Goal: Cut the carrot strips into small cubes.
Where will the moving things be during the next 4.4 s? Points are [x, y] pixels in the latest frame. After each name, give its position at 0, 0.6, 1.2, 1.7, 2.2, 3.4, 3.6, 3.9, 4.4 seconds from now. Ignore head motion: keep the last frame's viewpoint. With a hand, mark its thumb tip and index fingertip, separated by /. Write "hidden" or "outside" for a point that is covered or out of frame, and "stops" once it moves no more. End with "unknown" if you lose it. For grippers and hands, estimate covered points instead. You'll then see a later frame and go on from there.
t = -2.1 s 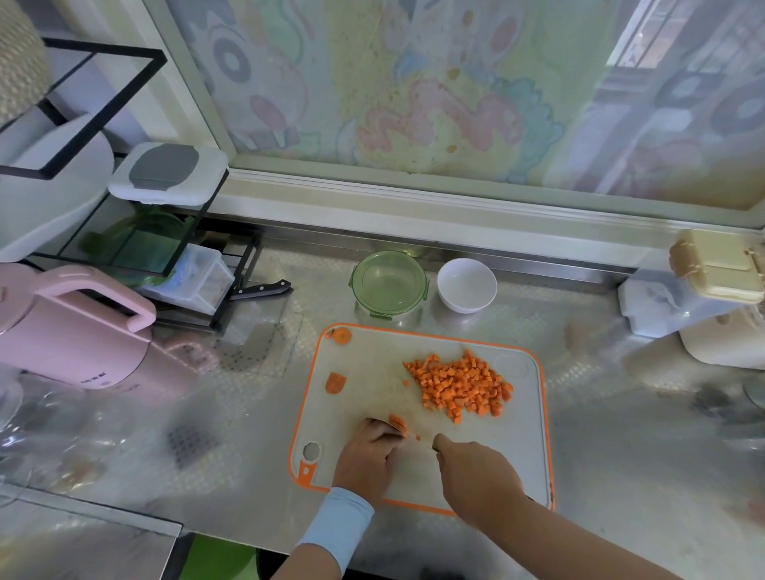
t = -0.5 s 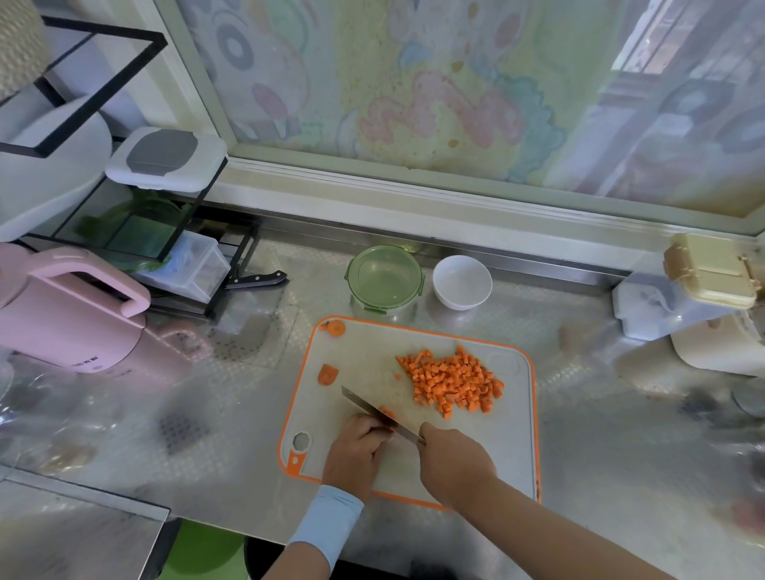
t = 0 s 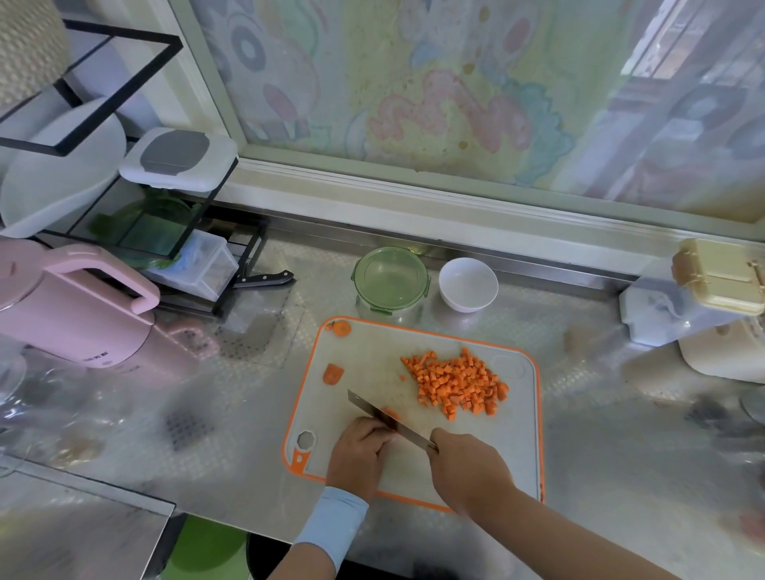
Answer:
cleaver with black handle: [398, 426] [389, 419] [401, 427] [399, 428] [397, 415] [399, 387] [395, 393] [381, 396] [395, 409]
carrot slice: [332, 374] [332, 374] [332, 374] [332, 374] [332, 374] [349, 401] [355, 415] [362, 414] [378, 404]
left hand: [389, 435]/[393, 437] [387, 439]/[391, 437] [383, 441]/[391, 438] [383, 439]/[390, 439] [388, 431]/[392, 436] [356, 408]/[356, 385] [352, 407]/[346, 389] [354, 421]/[367, 419] [373, 418]/[381, 413]
right hand: [433, 441]/[438, 455] [429, 447]/[424, 449] [434, 448]/[435, 460] [436, 452]/[434, 460] [433, 434]/[433, 445] [424, 411]/[428, 427] [420, 415]/[423, 433] [415, 413]/[409, 422] [428, 418]/[412, 410]

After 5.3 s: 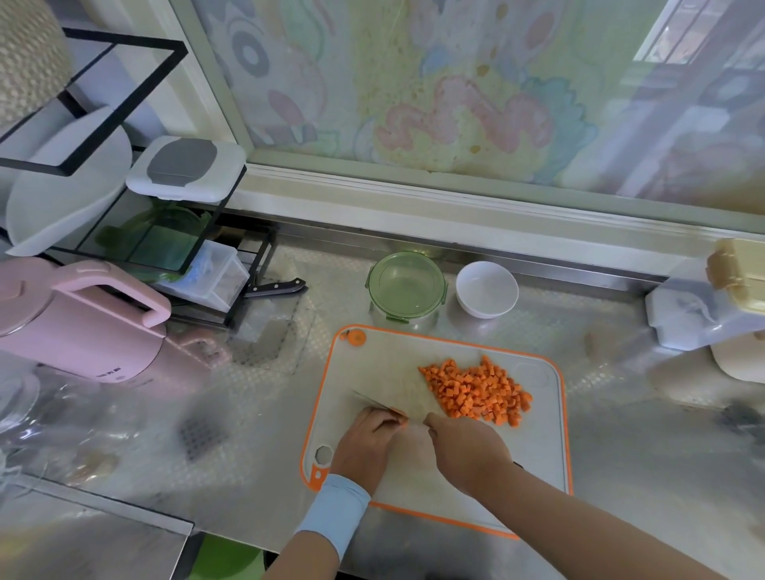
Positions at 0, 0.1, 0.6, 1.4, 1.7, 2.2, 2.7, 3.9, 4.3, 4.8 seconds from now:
cleaver with black handle: [397, 415] [398, 415] [409, 427] [399, 418] [402, 419] [413, 430] [403, 422] [427, 395] [425, 401] [434, 396]
carrot slice: [397, 417] [397, 417] [399, 420] [396, 419] [397, 423] [398, 426] [392, 426] [391, 442] [402, 444] [415, 428]
left hand: [394, 429]/[401, 424] [394, 430]/[401, 424] [389, 432]/[399, 428] [393, 434]/[399, 427] [389, 430]/[394, 428] [385, 437]/[392, 428] [389, 431]/[395, 430] [384, 441]/[390, 435] [402, 444]/[405, 438] [422, 428]/[428, 416]
right hand: [442, 431]/[435, 433] [443, 431]/[437, 435] [445, 434]/[435, 432] [435, 432]/[439, 441] [440, 432]/[444, 444] [453, 444]/[454, 454] [438, 435]/[442, 450] [454, 421]/[453, 435] [453, 428]/[453, 445] [464, 425]/[463, 442]

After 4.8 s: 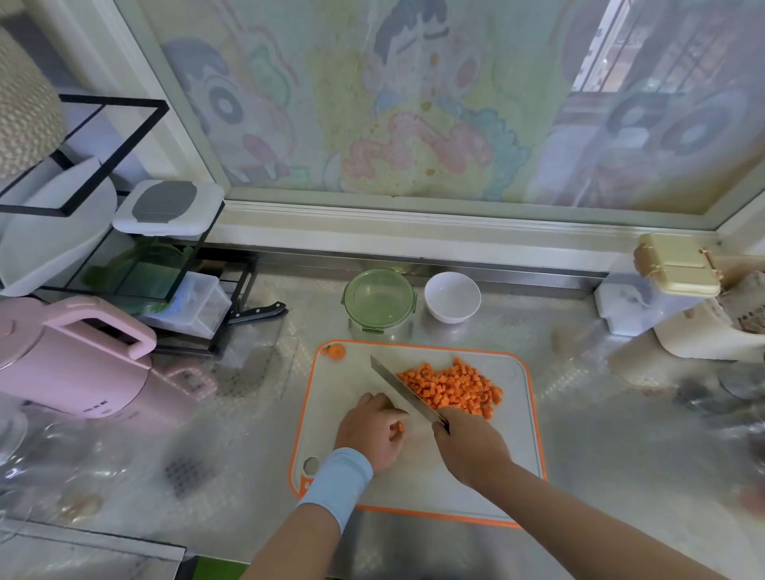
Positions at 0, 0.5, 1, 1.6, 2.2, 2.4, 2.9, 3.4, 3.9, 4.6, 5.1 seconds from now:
cleaver with black handle: [410, 395] [410, 386] [408, 384] [405, 393] [402, 394] [402, 398] [402, 415] [405, 424] [404, 429] [398, 426] [403, 437]
carrot slice: [396, 429] [396, 421] [400, 412] [383, 429] [384, 428] [384, 433] [387, 437] [392, 440] [401, 436] stops
left hand: [402, 428]/[407, 417] [402, 415]/[407, 411] [399, 413]/[398, 404] [379, 395]/[379, 395] [380, 405]/[386, 400] [375, 417]/[389, 416] [389, 433]/[387, 428] [394, 443]/[391, 430] [400, 446]/[402, 438] [398, 446]/[401, 447] [396, 448]/[399, 451]
right hand: [439, 419]/[439, 435] [438, 410]/[441, 428] [435, 407]/[434, 423] [430, 416]/[430, 433] [425, 419]/[426, 433] [428, 421]/[430, 437] [429, 438]/[428, 451] [433, 444]/[430, 455] [434, 445]/[428, 449] [434, 447]/[424, 440] [447, 470]/[432, 457]

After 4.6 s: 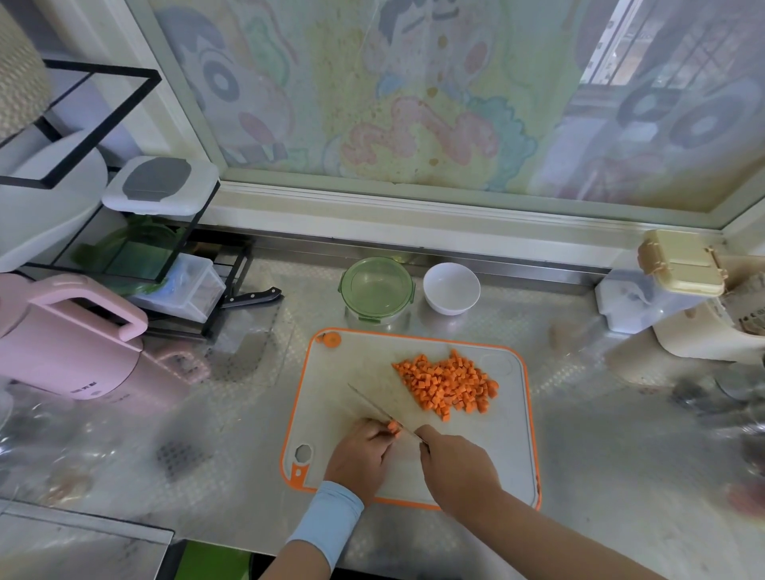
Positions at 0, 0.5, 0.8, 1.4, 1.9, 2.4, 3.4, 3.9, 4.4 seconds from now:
cleaver with black handle: [392, 417] [396, 428] [390, 420] [403, 441] [388, 421] [399, 435] [394, 428] [396, 434] [388, 426]
right hand: [427, 439]/[418, 432] [440, 463]/[425, 449] [427, 447]/[420, 448] [442, 468]/[435, 468] [421, 442]/[421, 452] [435, 458]/[434, 470] [428, 449]/[430, 461] [432, 463]/[430, 467] [427, 455]/[421, 459]

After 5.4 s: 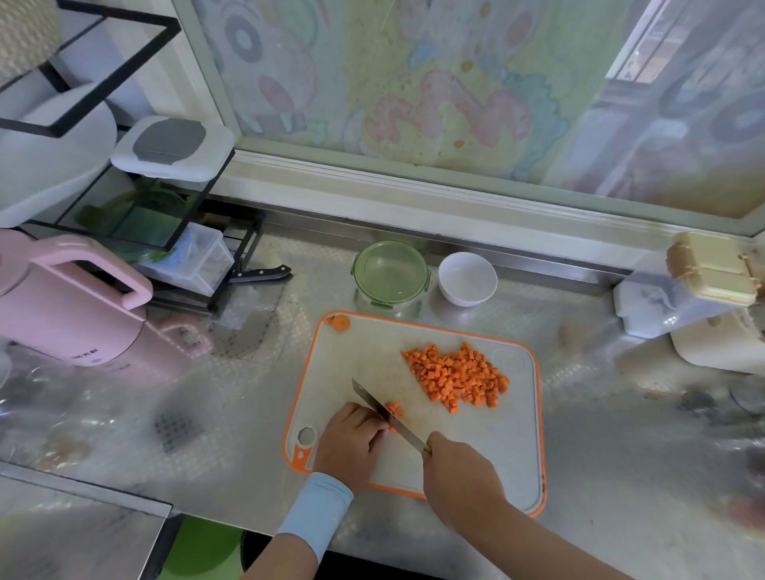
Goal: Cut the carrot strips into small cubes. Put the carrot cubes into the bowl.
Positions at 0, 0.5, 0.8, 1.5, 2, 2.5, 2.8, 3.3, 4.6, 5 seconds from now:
cleaver with black handle: [396, 422] [425, 387] [384, 420] [415, 375] [396, 424] [379, 427] stops
round green lid: [391, 273] [391, 273] [391, 273] [391, 273] [391, 273] [391, 273] [391, 273] [378, 280] [382, 275] [376, 279]
left hand: [382, 425]/[384, 428] [365, 417]/[367, 415] [326, 403]/[336, 399] [343, 362]/[357, 349] [363, 408]/[363, 401] [372, 336]/[371, 320] [367, 277]/[367, 249] [360, 272]/[351, 270] [359, 267]/[360, 248] [355, 255]/[363, 259]
right hand: [433, 451]/[433, 460] [446, 416]/[451, 432] [413, 445]/[416, 460] [450, 395]/[445, 393] [435, 451]/[411, 432] [414, 371]/[400, 348] [414, 296]/[404, 268] [394, 277]/[401, 249] [405, 276]/[417, 264] [397, 279]/[406, 275]

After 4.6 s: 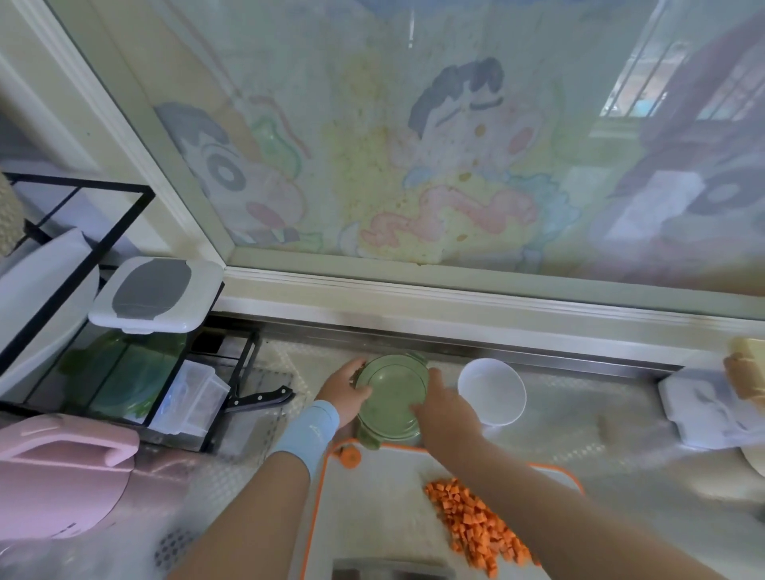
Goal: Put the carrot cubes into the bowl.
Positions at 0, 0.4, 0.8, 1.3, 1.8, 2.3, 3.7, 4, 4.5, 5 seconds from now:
cleaver with black handle: [400, 570] [400, 570] [400, 570] [400, 570] [400, 570] [400, 570] [432, 567] [424, 554] [499, 472] [521, 497]
round green lid: [393, 396] [387, 400] [387, 399] [395, 399] [404, 396] [379, 401] [264, 513] stops
pile of diced carrot: [476, 525] [476, 525] [476, 525] [476, 525] [476, 525] [476, 525] [476, 525] [476, 525] [476, 525] [505, 528]
left hand: [367, 391]/[366, 363] [362, 376]/[370, 379] [360, 373]/[362, 372] [370, 403]/[369, 398] [380, 391]/[375, 369] [345, 385]/[349, 383] outside/[400, 563] outside/[409, 568] [466, 570]/[462, 546] [479, 531]/[456, 471]
right hand: [419, 402]/[431, 382] [411, 402]/[420, 390] [413, 399]/[414, 383] [410, 396]/[429, 369] [416, 395]/[438, 370] [411, 392]/[403, 394] outside outside [579, 570]/[577, 552] [590, 579]/[584, 569]

